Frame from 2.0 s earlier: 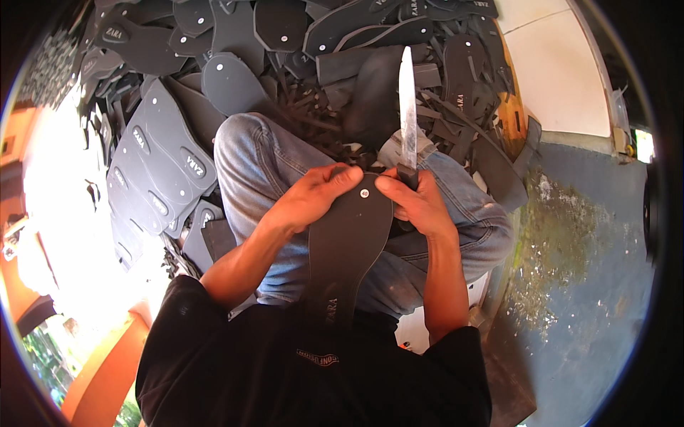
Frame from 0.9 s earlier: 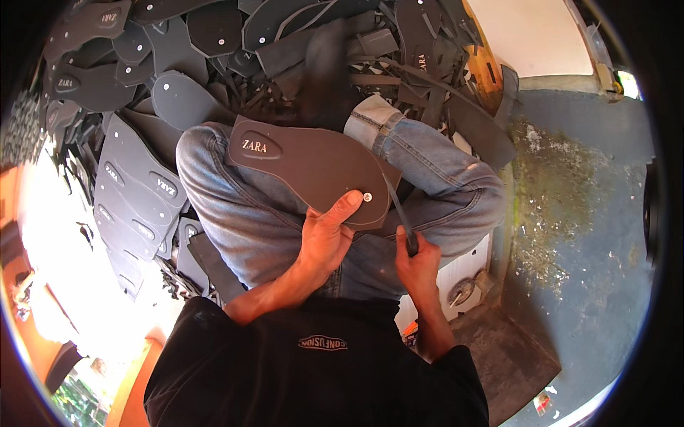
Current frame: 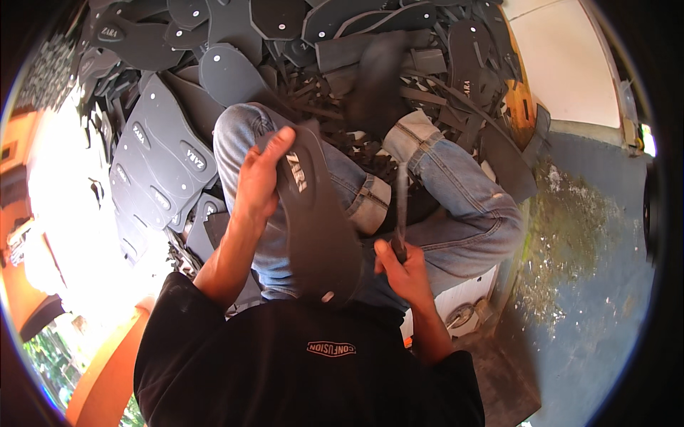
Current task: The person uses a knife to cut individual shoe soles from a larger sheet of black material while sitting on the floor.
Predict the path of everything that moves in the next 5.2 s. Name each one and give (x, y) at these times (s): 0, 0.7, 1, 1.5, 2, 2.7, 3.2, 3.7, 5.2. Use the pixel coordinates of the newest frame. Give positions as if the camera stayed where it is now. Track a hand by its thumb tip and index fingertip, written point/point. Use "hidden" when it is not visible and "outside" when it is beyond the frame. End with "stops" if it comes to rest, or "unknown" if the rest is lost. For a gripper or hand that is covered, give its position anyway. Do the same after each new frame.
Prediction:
long knife with black handle: (402, 208) (365, 173) (416, 124) (512, 144) (433, 221) (405, 191) (497, 98) (415, 106) (574, 192)
black ZARA shoe sole: (314, 216) (338, 255) (349, 245) (356, 130) (347, 175) (331, 192) (364, 80) outside outside
large black sheet with sole outlines: (157, 160) (157, 160) (157, 160) (157, 160) (157, 160) (157, 160) (157, 160) (157, 160) (348, 124)
left hand: (285, 131)/(303, 141) (356, 193)/(356, 195) (367, 183)/(371, 192) (385, 187)/(387, 159) (387, 199)/(388, 186) (370, 231)/(372, 215) (302, 204)/(317, 195) (200, 183)/(215, 182) (240, 214)/(245, 200)
right hand: (377, 245)/(380, 261) (375, 206)/(381, 212) (396, 186)/(385, 190) (458, 156)/(456, 172) (422, 241)/(427, 261) (395, 218)/(395, 225) (440, 136)/(440, 154) (390, 142)/(383, 147) (549, 188)/(545, 192)

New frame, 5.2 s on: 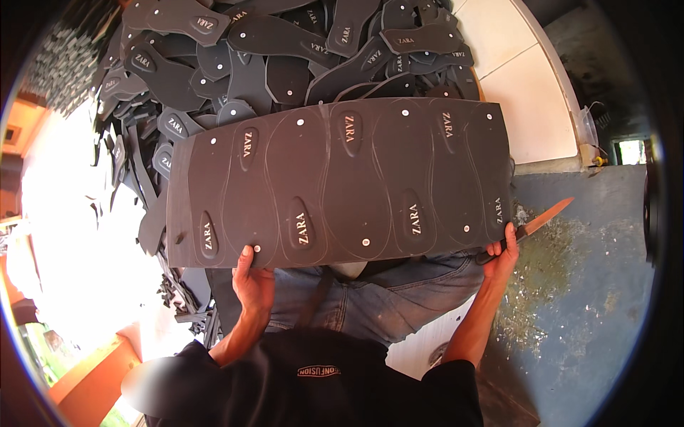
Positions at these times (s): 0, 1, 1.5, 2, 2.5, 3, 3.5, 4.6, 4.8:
long knife with black handle: (537, 223) (543, 243) (426, 252) (405, 246) (493, 216) (442, 100) (458, 194) (434, 188) (410, 199)
large black sheet with sole outlines: (340, 181) (343, 178) (335, 190) (324, 190) (284, 172) (292, 131) (358, 164) (372, 128) (372, 128)
left hand: (245, 250)/(249, 239) (328, 229)/(327, 219) (311, 245)/(319, 238) (298, 237)/(307, 234) (215, 231)/(229, 218) (176, 123)/(199, 106) (193, 161)/(213, 159) (199, 295)/(199, 291) (191, 328)/(191, 327)
right hand: (512, 224)/(510, 228) (526, 245)/(510, 241) (392, 284)/(384, 287) (378, 277)/(372, 280) (451, 235)/(445, 241) (419, 158)/(410, 151) (413, 202)/(412, 201) (406, 205)/(402, 208) (382, 223)/(381, 226)

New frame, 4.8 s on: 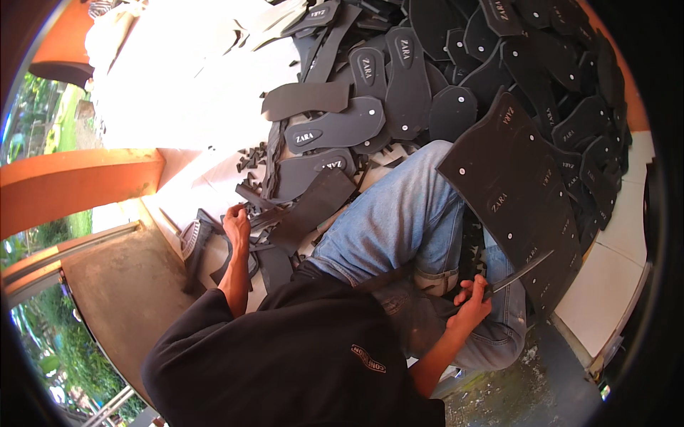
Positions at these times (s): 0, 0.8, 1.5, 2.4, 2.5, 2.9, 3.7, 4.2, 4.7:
long knife with black handle: (511, 279) (493, 273) (492, 266) (471, 217) (467, 218) (496, 249) (492, 254) (484, 252) (490, 278)
pointed steel knife: hidden hidden (454, 210) (479, 232) (475, 238) (450, 175) (444, 184) (432, 182) hidden
left hand: (240, 206)/(239, 205) (337, 223)/(333, 207) (438, 219)/(429, 217) (442, 223)/(434, 223) (441, 224)/(431, 228) (436, 202)/(431, 192) (428, 204)/(419, 205) (419, 211)/(413, 209) (347, 164)/(338, 157)
right hand: (482, 276)/(476, 276) (463, 291)/(466, 282) (478, 284)/(471, 284) (477, 266)/(471, 265) (478, 265)/(473, 265) (485, 270)/(474, 273) (479, 268)/(473, 270) (475, 268)/(466, 271) (472, 296)/(470, 295)

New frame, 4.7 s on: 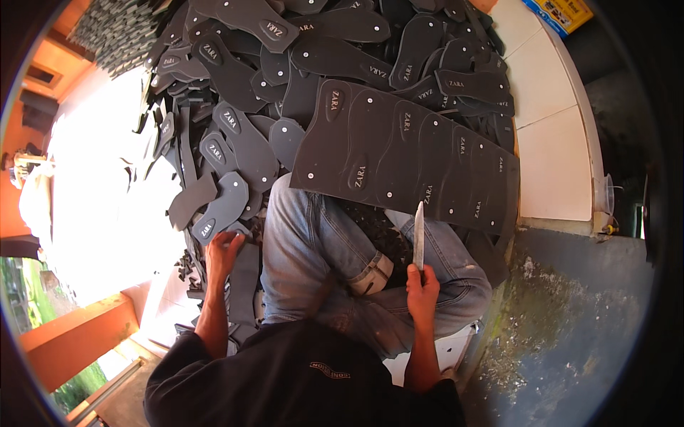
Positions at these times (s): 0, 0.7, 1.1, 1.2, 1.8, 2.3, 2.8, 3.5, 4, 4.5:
long knife with black handle: (419, 243) (421, 263) (453, 294) (442, 287) (379, 310) (373, 318) (373, 327) (371, 323) (371, 315) (369, 300)
large black sheet with sole outlines: (406, 155) (414, 170) (399, 176) (401, 179) (389, 221) (387, 231) (391, 234) stops
left hand: (239, 232)/(233, 230) (319, 179)/(318, 177) (306, 242)/(314, 236) (320, 252)/(325, 248) (328, 278)/(333, 279) (324, 284)/(332, 286) (328, 286)/(335, 288) stops
right hand: (410, 268)/(412, 269) (402, 288)/(404, 288) (416, 311)/(412, 310) (409, 311)/(407, 311) (367, 335)/(367, 336) (374, 348)/(365, 345) (373, 352)/(366, 353) (369, 350)/(365, 349) (370, 341)/(367, 341) (367, 330)/(365, 334)

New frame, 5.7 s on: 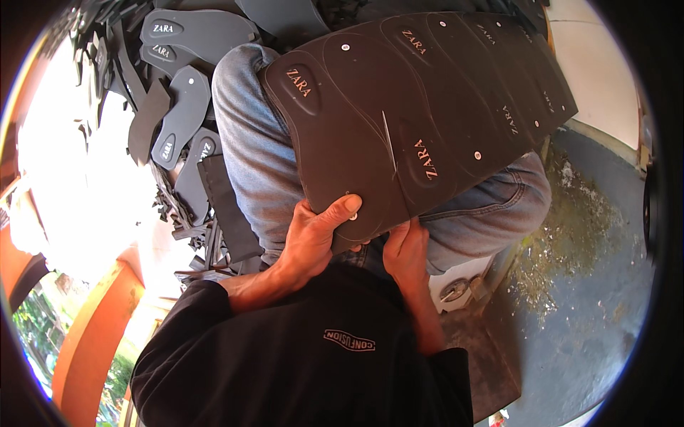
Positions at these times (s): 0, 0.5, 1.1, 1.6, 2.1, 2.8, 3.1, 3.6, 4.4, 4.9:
long knife with black handle: (391, 155) (384, 140) (371, 119) (361, 112) (347, 97) (345, 92) (340, 81) (330, 66) (477, 53) (450, 169)
large black sheet with sole outlines: (417, 120) (414, 118) (405, 113) (399, 110) (394, 107) (388, 106) (388, 106) (391, 101) (517, 125) (517, 125)
left hand: (353, 196)/(359, 204) (352, 196)/(358, 204) (348, 195)/(359, 203) (347, 195)/(358, 204) (346, 195)/(357, 205) (344, 195)/(354, 209) (343, 195)/(355, 210) (338, 197)/(351, 211) (145, 171)/(194, 135) (191, 77)/(198, 62)
right hand: (398, 213)/(396, 199) (398, 208)/(396, 198) (401, 204)/(398, 182) (396, 192)/(392, 164) (391, 181)/(393, 152) (383, 175)/(387, 151) (376, 171)/(377, 149) (373, 143)/(372, 129) (379, 78)/(382, 94) (425, 227)/(407, 222)

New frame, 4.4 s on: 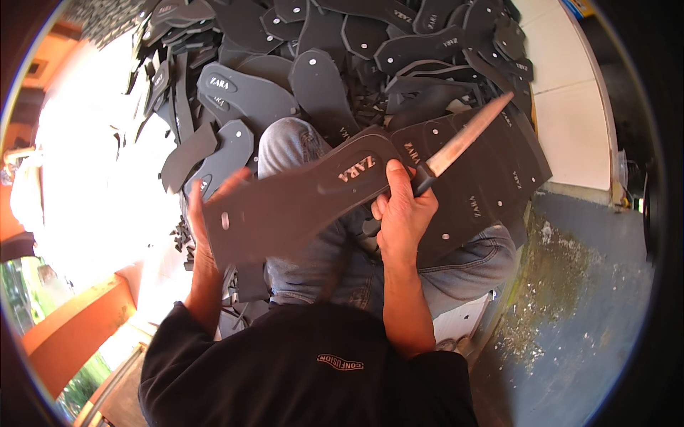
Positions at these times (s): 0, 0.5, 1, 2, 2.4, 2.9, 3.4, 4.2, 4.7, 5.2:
long knife with black handle: (457, 144) (437, 230) (410, 256) (395, 186) (535, 189) (460, 262) (437, 287) (470, 231) (408, 248) (398, 211)
black ZARA shoe sole: (299, 201) (305, 199) (362, 271) (363, 272) (399, 209) (407, 215) (399, 221) (372, 231) (372, 264) (372, 266)
left hand: (195, 195)/(241, 179) (264, 135)/(268, 124) (383, 205)/(385, 209) (391, 223)/(391, 223) (399, 190)/(411, 181) (427, 241)/(428, 234) (419, 252)/(421, 247) (362, 224)/(366, 216) (382, 194)/(383, 205) (384, 200)/(386, 204)
right hand: (392, 162)/(392, 173) (416, 274)/(402, 272) (420, 286)/(414, 285) (429, 234)/(419, 249) (482, 205)/(475, 213) (459, 295)/(443, 302) (439, 314)/(428, 322) (423, 271)/(418, 278) (419, 278)/(412, 287) (425, 245)/(421, 267)

